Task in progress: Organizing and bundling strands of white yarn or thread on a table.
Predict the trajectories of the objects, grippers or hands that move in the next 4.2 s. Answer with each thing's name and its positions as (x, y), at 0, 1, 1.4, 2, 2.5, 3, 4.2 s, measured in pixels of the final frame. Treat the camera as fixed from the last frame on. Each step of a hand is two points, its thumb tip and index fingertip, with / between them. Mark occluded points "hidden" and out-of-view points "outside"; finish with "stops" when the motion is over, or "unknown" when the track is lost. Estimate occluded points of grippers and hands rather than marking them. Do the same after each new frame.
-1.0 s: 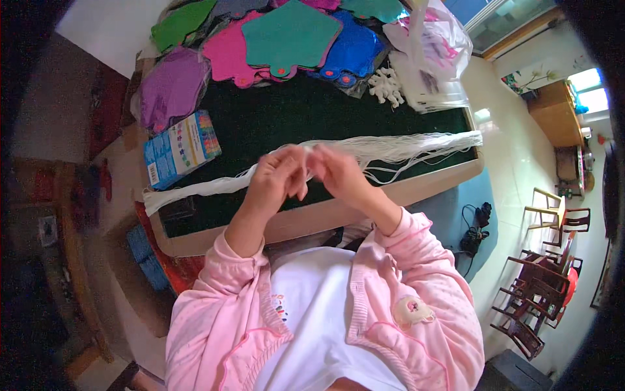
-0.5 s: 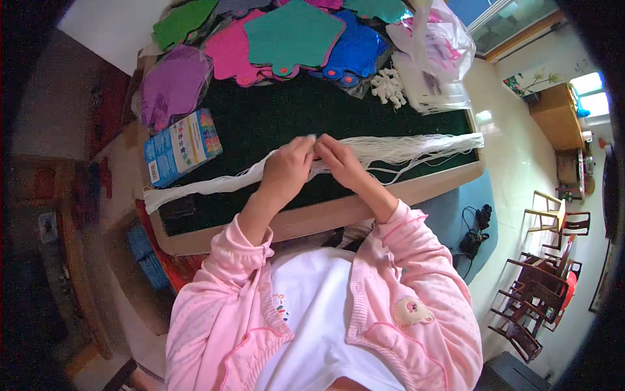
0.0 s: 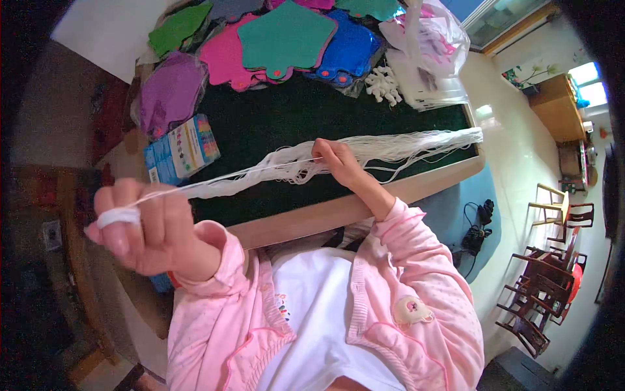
small coil of white string: (119, 216) (312, 176) (306, 174) (310, 172) (306, 200) (315, 214) (315, 177)
left hand: (117, 229)/(119, 218) (296, 173)/(307, 167) (307, 186)/(324, 179) (304, 182)/(316, 174) (298, 200)/(308, 189) (301, 221)/(311, 203) (314, 192)/(315, 196)
right hand: (318, 143)/(315, 159) (318, 184)/(312, 176) (323, 179)/(319, 166) (322, 179)/(318, 172) (328, 184)/(320, 174) (329, 180)/(321, 175) (327, 179)/(323, 169)

